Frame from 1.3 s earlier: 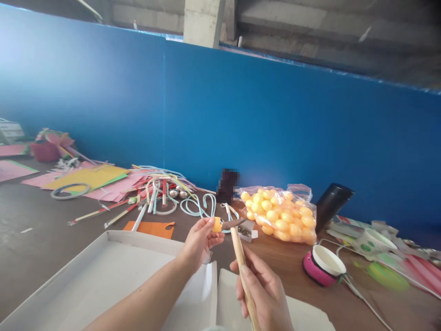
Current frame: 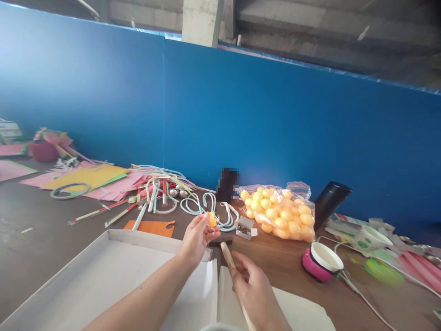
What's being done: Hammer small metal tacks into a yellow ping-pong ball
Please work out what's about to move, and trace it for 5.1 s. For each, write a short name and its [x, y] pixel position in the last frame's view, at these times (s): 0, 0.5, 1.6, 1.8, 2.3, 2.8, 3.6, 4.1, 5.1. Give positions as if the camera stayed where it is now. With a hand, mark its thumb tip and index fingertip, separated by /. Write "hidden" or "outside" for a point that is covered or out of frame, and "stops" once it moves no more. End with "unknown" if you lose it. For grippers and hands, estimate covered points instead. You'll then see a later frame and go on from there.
small hammer with wooden handle: [232, 269] [245, 287] stops
yellow ping-pong ball studded with tacks: [213, 220] [228, 235] [236, 250] [243, 247] [254, 243] [255, 244] [248, 243] [252, 242] [257, 240]
left hand: [210, 214]/[210, 218] [224, 228]/[229, 230] [235, 239]/[235, 245] [234, 231]/[234, 233] [249, 226]/[246, 220] [234, 205]/[234, 199] [209, 190]/[217, 177] [240, 218]/[237, 220] [242, 225]/[242, 223]
right hand: [233, 266]/[230, 252] [242, 255]/[243, 237] [238, 252]/[237, 245] [244, 247]/[241, 240] [259, 242]/[253, 238] [257, 241]/[253, 239] [253, 241]/[247, 238] [256, 239]/[251, 237] [260, 239]/[255, 238]

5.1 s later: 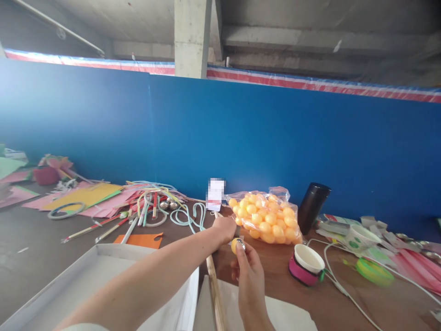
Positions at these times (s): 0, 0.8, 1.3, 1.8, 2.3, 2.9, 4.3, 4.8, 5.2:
yellow ping-pong ball studded with tacks: [238, 246] [236, 246] [235, 246] [233, 249] [222, 255] [295, 253] [224, 250] [219, 251] [218, 251]
small metal tack: hidden hidden hidden [220, 245] hidden hidden [215, 251] stops
left hand: [230, 233]/[231, 231] [230, 238]/[230, 235] [231, 234]/[232, 233] [219, 248]/[217, 250] [216, 258]/[214, 260] [213, 253]/[216, 257] [214, 252]/[213, 250] [213, 253]/[212, 258] [213, 251]/[213, 258]
right hand: [239, 243]/[237, 243] [237, 243]/[235, 244] [238, 244]/[235, 244] [237, 246]/[236, 239] [227, 248]/[222, 247] [301, 254]/[293, 247] [229, 249]/[227, 239] [220, 256]/[226, 235] [221, 255]/[224, 235]

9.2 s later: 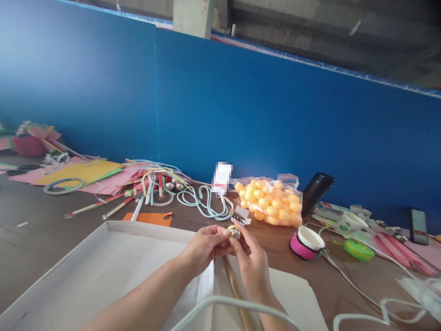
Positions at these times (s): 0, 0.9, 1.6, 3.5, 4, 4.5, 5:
small hammer with wooden handle: [232, 278] [232, 278] [232, 278] hidden [236, 234] [229, 236] [227, 237]
yellow ping-pong ball studded with tacks: [234, 233] [233, 233] [234, 229] [209, 210] [210, 212] stops
left hand: [229, 231]/[228, 238] [228, 231]/[225, 238] [227, 228]/[225, 234] [210, 208]/[212, 207] [207, 208]/[209, 204] [213, 210]/[213, 206] [213, 209]/[212, 207]

